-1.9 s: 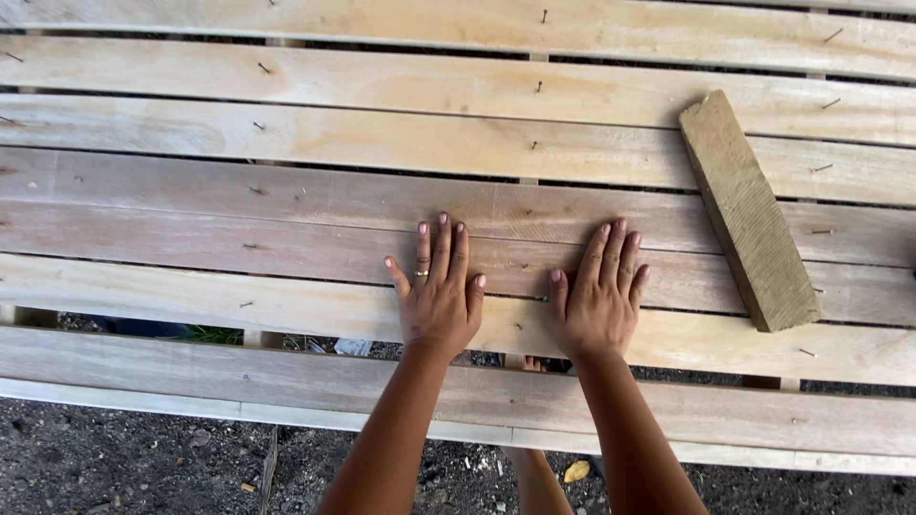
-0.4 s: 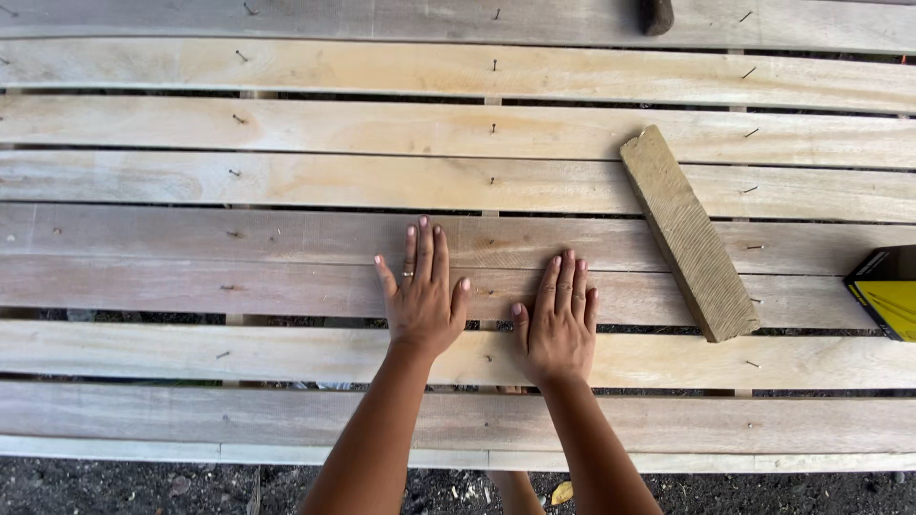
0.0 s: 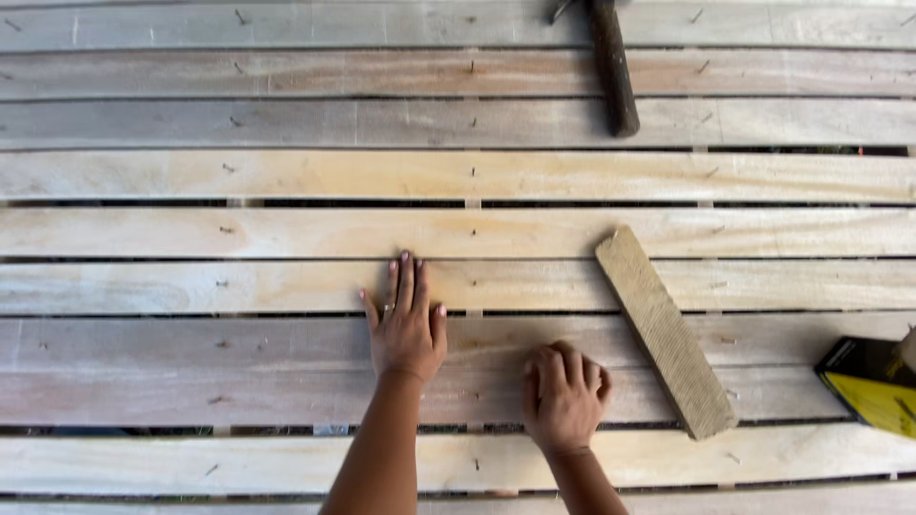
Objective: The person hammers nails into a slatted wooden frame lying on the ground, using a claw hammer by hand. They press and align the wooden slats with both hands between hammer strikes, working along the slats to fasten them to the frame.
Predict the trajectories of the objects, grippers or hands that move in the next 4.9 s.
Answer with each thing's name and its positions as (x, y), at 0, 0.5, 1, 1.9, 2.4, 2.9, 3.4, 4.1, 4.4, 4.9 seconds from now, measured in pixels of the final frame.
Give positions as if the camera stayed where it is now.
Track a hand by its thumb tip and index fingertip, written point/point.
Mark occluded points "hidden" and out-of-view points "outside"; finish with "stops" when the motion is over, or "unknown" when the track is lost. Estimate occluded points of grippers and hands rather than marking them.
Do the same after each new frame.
claw hammer with wooden handle: (611, 54) (606, 67) (607, 305) (592, 378) (599, 383) (599, 383) (599, 374) outside outside (532, 443)
left hand: (441, 305)/(417, 259) (433, 336)/(421, 294) (440, 313)/(426, 269) (446, 433)/(440, 393) (455, 446)/(430, 399) (454, 444)/(430, 398) (452, 434)/(421, 381) (432, 405)/(405, 359) stops
right hand: (533, 366)/(536, 346) (589, 128)/(629, 97) (578, 385)/(575, 358) (582, 399)/(609, 376) (495, 461)/(515, 411) (492, 461)/(508, 413) (571, 404)/(631, 381) outside outside (533, 475)/(542, 500)

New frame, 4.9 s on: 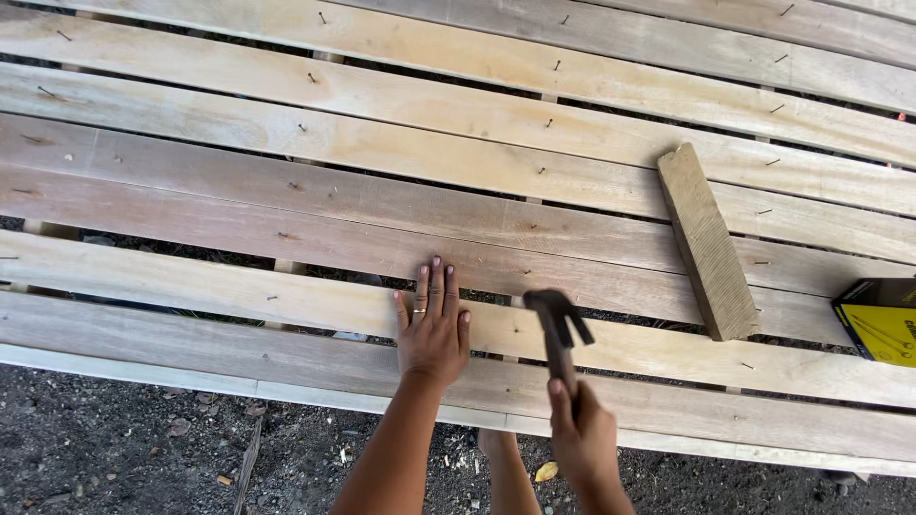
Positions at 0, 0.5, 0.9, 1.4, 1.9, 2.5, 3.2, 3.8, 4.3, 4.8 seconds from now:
claw hammer with wooden handle: (558, 351) (627, 208) (628, 215) (628, 215) (628, 215) (628, 215) (663, 168) stops
pale cream wooden slat: (537, 173) (537, 173) (537, 173) (537, 173) (537, 173) (537, 173) (537, 187) (536, 190) stops
left hand: (465, 312)/(448, 266) (478, 295)/(467, 256) (493, 277)/(495, 238) (491, 279)/(492, 240) (492, 278)/(495, 239) (484, 254)/(482, 209) (494, 201)/(491, 170) (496, 198)/(491, 175) (499, 199)/(489, 174) (505, 200)/(498, 161)
right hand: (553, 381)/(555, 407) (596, 257)/(616, 228) (521, 285)/(523, 279) (537, 292)/(545, 273) (533, 314)/(568, 272) (545, 265)/(572, 226) (597, 185)/(620, 157) (552, 217)/(567, 184) stops

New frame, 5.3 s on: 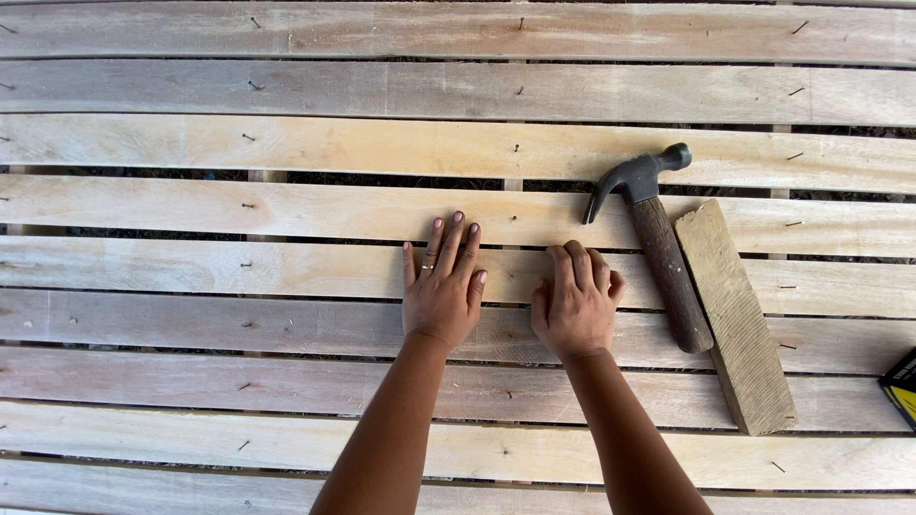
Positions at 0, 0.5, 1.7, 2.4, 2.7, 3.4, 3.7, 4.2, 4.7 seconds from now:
pinkish wooden slat: (507, 393) (507, 393) (507, 393) (507, 393) (507, 393) (506, 384) (505, 375) stops
left hand: (482, 271)/(476, 228) (481, 277)/(479, 233) (483, 274)/(492, 239) (482, 322)/(470, 274) (483, 317)/(470, 270) (470, 351)/(448, 303) (475, 396)/(458, 354) (476, 387)/(459, 350) (479, 373)/(466, 328)
right hand: (544, 287)/(555, 247) (544, 292)/(555, 252) (546, 289)/(552, 252) (549, 281)/(550, 246) (547, 348)/(573, 306) (537, 372)/(568, 325) (525, 405)/(554, 358) (530, 395)/(551, 358) (512, 369)/(532, 349)

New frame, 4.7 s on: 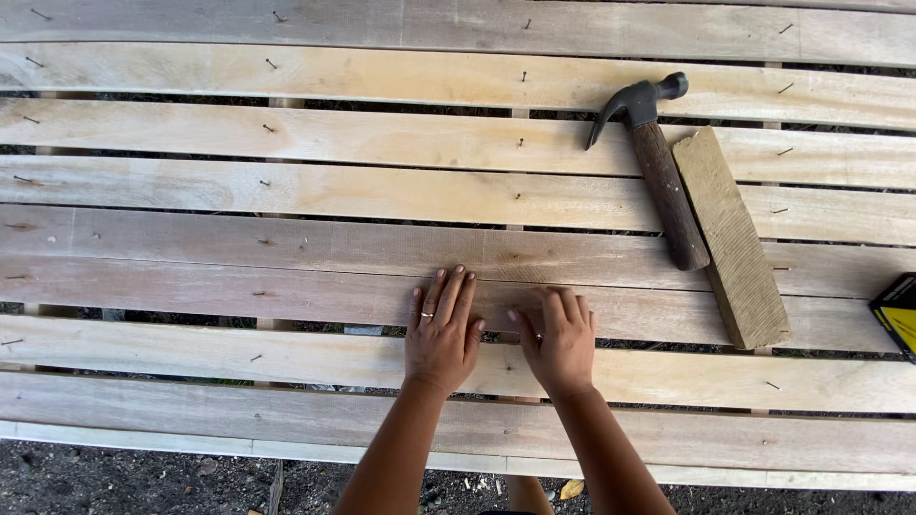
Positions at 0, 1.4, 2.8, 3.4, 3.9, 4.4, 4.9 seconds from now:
claw hammer with wooden handle: (658, 166) (658, 166) (655, 156) (641, 401) (576, 380) (645, 154) (661, 143)
left hand: (484, 318)/(472, 274) (489, 323)/(485, 283) (476, 322)/(459, 276) (481, 316)/(466, 268) (482, 311)/(468, 263) (481, 323)/(466, 276) (474, 227)/(465, 187)
right hand: (516, 310)/(536, 291) (538, 331)/(560, 291) (638, 185)/(683, 160) (580, 426)/(582, 427) (547, 385)/(552, 393) (624, 182)/(653, 184) (549, 198)/(554, 179)

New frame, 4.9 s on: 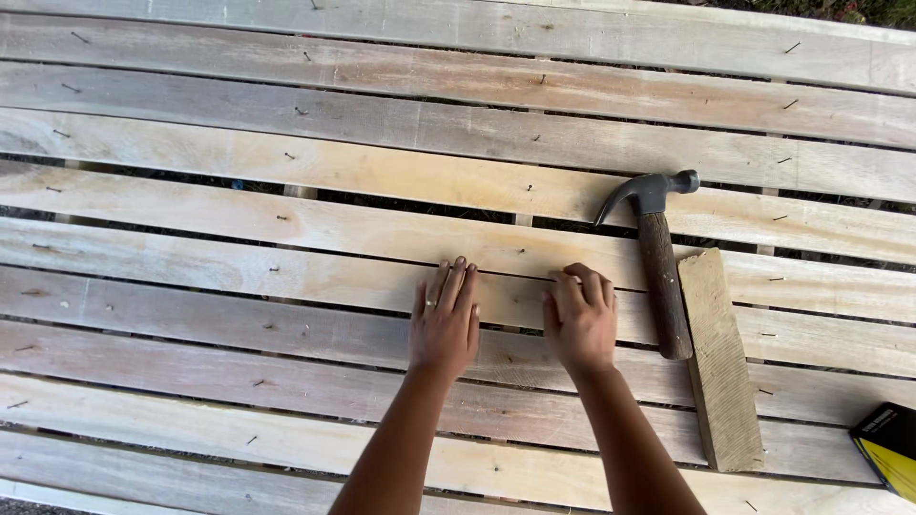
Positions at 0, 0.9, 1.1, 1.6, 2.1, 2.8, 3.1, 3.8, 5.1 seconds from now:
left hand: (475, 306)/(469, 267) (486, 296)/(482, 275) (486, 296)/(482, 275) (487, 295)/(485, 276) (487, 295)/(487, 275) (486, 292)/(487, 271) stops
right hand: (549, 288)/(555, 272) (518, 311)/(519, 306) (516, 310)/(518, 306) (561, 309)/(561, 291) (542, 319)/(555, 290) (523, 328)/(545, 286) (520, 326)/(544, 285) (513, 385)/(541, 332) (640, 260)/(687, 261)

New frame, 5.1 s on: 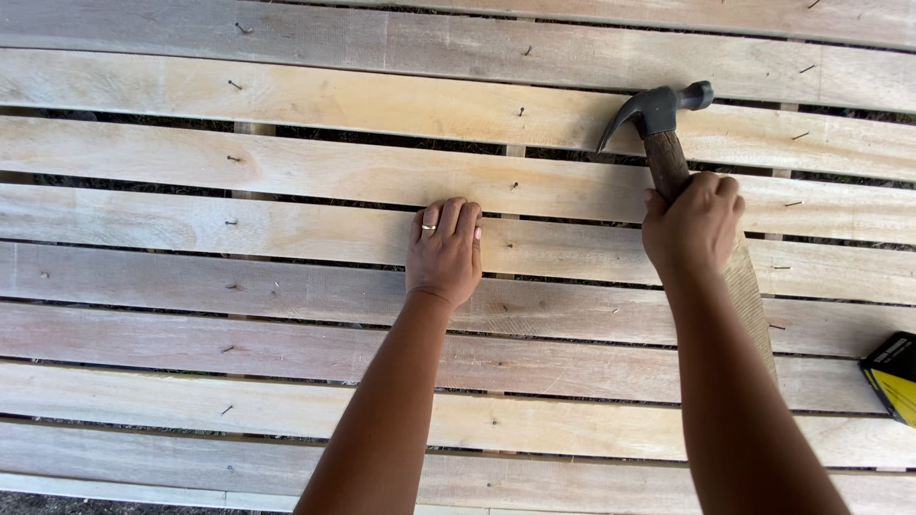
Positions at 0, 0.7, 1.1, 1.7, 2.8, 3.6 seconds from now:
claw hammer with wooden handle: (673, 175) (648, 417) (609, 401) (552, 356) (616, 323) (552, 289)
left hand: (476, 232)/(477, 212) (482, 230)/(482, 208) (483, 228)/(483, 205) (479, 228)/(480, 207) (480, 229)/(478, 178) (481, 226)/(474, 173)
right hand: (640, 194)/(691, 193) (578, 428)/(581, 406) (572, 421)/(573, 401) (544, 388)/(552, 403) (603, 365)/(597, 360) (549, 324)/(564, 329)

